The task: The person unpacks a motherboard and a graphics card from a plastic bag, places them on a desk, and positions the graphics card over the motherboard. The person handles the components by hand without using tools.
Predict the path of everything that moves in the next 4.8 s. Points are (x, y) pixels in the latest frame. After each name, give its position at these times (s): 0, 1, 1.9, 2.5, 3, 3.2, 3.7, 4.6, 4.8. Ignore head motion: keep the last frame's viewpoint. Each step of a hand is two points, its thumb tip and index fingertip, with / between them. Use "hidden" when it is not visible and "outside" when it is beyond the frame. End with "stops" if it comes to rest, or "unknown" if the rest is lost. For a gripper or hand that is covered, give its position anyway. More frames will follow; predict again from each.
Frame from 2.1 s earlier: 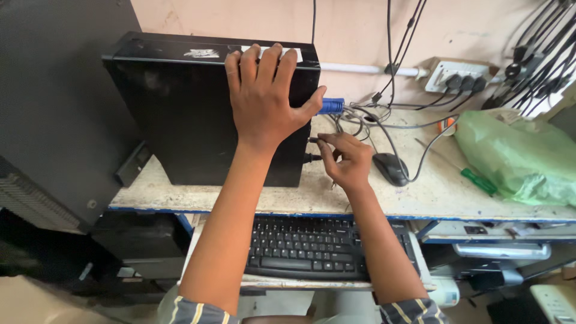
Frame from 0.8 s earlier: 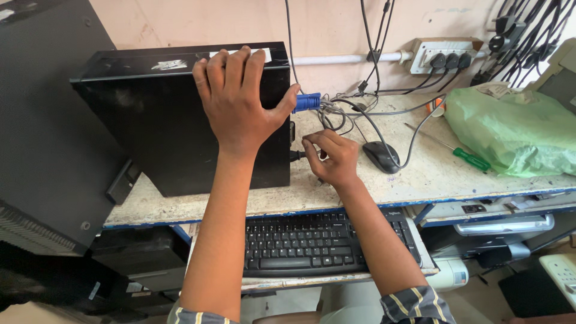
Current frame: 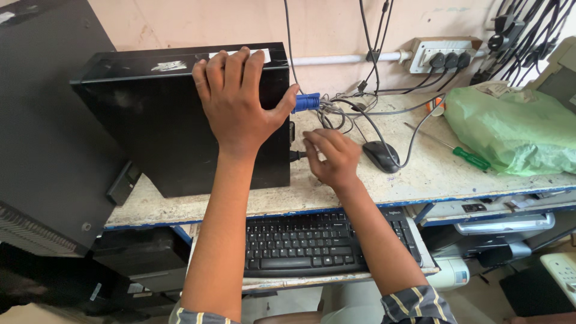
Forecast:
slim black computer case: (189, 126) (189, 126) (189, 126) (193, 120) (241, 157) (256, 194) outside outside outside
VGA cable with blue plug: (308, 102) (438, 78) (355, 202) stops
black power cable: (297, 156) (297, 156) (298, 157) (306, 163) (287, 179) (281, 185) (266, 197) stops
left hand: (297, 83)/(259, 57) (294, 83)/(258, 57) (296, 85)/(259, 60) (290, 96)/(262, 52) unknown
right hand: (308, 139)/(306, 134) (431, 107)/(426, 103) (308, 160)/(310, 157) (324, 161)/(327, 153) (281, 211)/(301, 153) (282, 215)/(298, 170) (228, 307)/(224, 244) outside outside

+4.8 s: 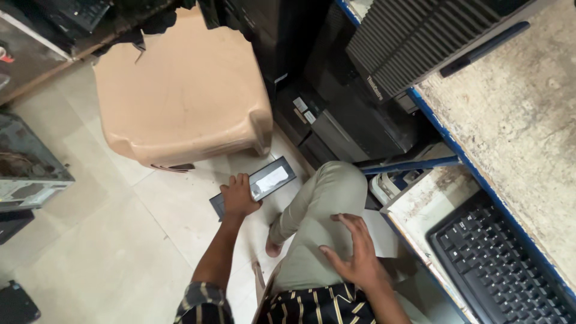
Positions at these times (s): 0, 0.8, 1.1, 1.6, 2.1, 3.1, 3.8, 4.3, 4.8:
slim black computer case: (254, 188) (258, 192) hidden hidden hidden hidden (354, 188) stops
left hand: (260, 202)/(247, 179) (267, 201)/(253, 173) (308, 186)/(300, 162) (426, 212)/(436, 203) outside outside outside outside outside
right hand: (320, 247)/(337, 213) (403, 289)/(435, 279) outside outside outside outside unknown

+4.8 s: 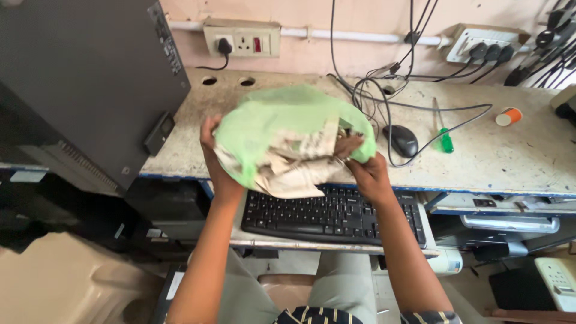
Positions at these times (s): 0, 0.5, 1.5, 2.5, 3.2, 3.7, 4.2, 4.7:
green plastic bag: (290, 126) (283, 156) (280, 122) (284, 114) hidden hidden (316, 213) (349, 145)
crumpled newspaper wrapping: (297, 167) (302, 205) (297, 167) (260, 154) hidden hidden hidden (343, 195)
left hand: (256, 147)/(217, 122) (240, 204)/(230, 173) (298, 181)/(291, 152) (255, 167)/(226, 123) outside outside (272, 251)/(258, 220) (312, 192)/(314, 143)
right hand: (346, 163)/(343, 159) (385, 194)/(377, 178) (320, 167)/(317, 148) (274, 157)/(274, 132) unknown

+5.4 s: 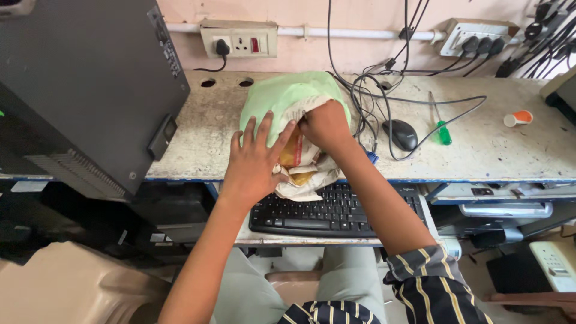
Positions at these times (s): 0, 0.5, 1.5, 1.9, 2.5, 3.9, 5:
green plastic bag: (288, 101) (295, 110) (292, 108) (290, 106) (297, 106) (307, 104) (300, 127)
crumpled newspaper wrapping: (304, 157) (292, 155) (276, 151) (283, 156) (265, 151) (266, 137) (286, 165)
green motherboard: hidden hidden (294, 137) (301, 144) (272, 142) (278, 128) (310, 160)
left hand: (286, 180)/(292, 123) (259, 137)/(255, 113) (262, 144)/(237, 127) (265, 158)/(265, 150) (243, 164)/(233, 130) (241, 151)/(231, 119) (342, 196)/(344, 174)
right hand: (301, 121)/(298, 110) (298, 160)/(300, 142) (308, 159)/(304, 145) (312, 137)/(318, 135) (295, 159)/(290, 148) (310, 136)/(301, 126) (336, 152)/(331, 150)

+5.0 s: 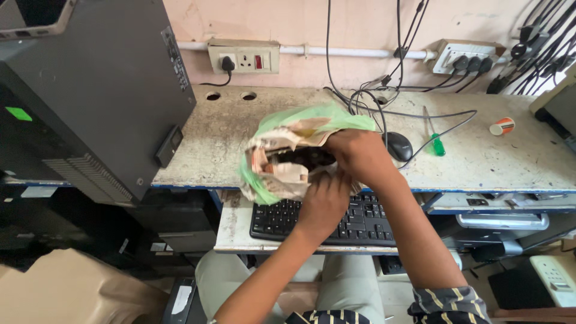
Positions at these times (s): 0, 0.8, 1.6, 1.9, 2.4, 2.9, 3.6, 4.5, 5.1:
green plastic bag: (301, 126) (299, 149) (286, 142) (289, 132) (266, 142) (252, 138) (258, 147) (269, 153) (234, 118)
crumpled newspaper wrapping: (288, 162) (297, 188) (320, 194) (331, 120) (321, 91) (308, 85) (328, 106) (324, 101) (273, 121)
green motherboard: (311, 157) hidden hidden (310, 84) (280, 97) (269, 94) (296, 119) (298, 113) (282, 137)
left hand: (341, 192)/(343, 171) (358, 231)/(366, 215) (361, 121)/(360, 109) (290, 38)/(291, 46) (247, 89)/(267, 72) (221, 81)/(217, 81) (252, 95)/(251, 103) (260, 133)/(248, 127) (237, 154)/(231, 141)
right hand: (335, 149)/(331, 147) (335, 190)/(334, 177) (326, 170)/(331, 147) (322, 107)/(316, 92) (311, 97)/(303, 85) (310, 101)/(302, 84) (333, 118)/(324, 104) (332, 120)/(331, 91) (319, 126)/(315, 112)

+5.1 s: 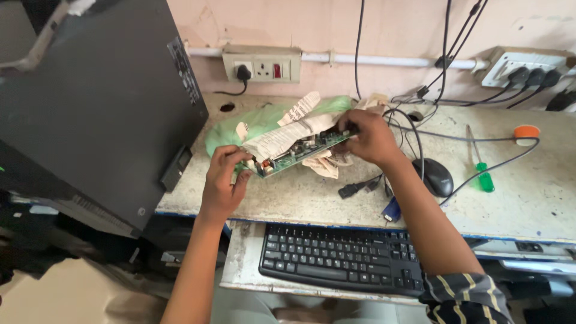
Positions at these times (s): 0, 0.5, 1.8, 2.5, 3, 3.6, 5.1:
green plastic bag: (252, 131) (263, 125) (274, 148) (277, 144) (261, 156) (272, 147) (238, 155)
crumpled newspaper wrapping: (292, 135) (301, 148) (366, 147) (368, 138) (346, 133) (319, 176) (298, 170)
green motherboard: (301, 151) (301, 174) (337, 192) (336, 184) (341, 195) (334, 199) (333, 214)
left hand: (252, 168)/(248, 155) (263, 187)/(264, 168) (337, 172)/(352, 130) (360, 151)/(352, 122) (325, 136)/(335, 112) (261, 206)/(245, 162) (309, 142)/(295, 104)
right hand: (342, 142)/(338, 128) (318, 179)/(308, 159) (346, 210)/(377, 179) (333, 186)/(354, 171) (347, 211)/(370, 192) (340, 217)/(368, 188) (359, 229)/(359, 217)

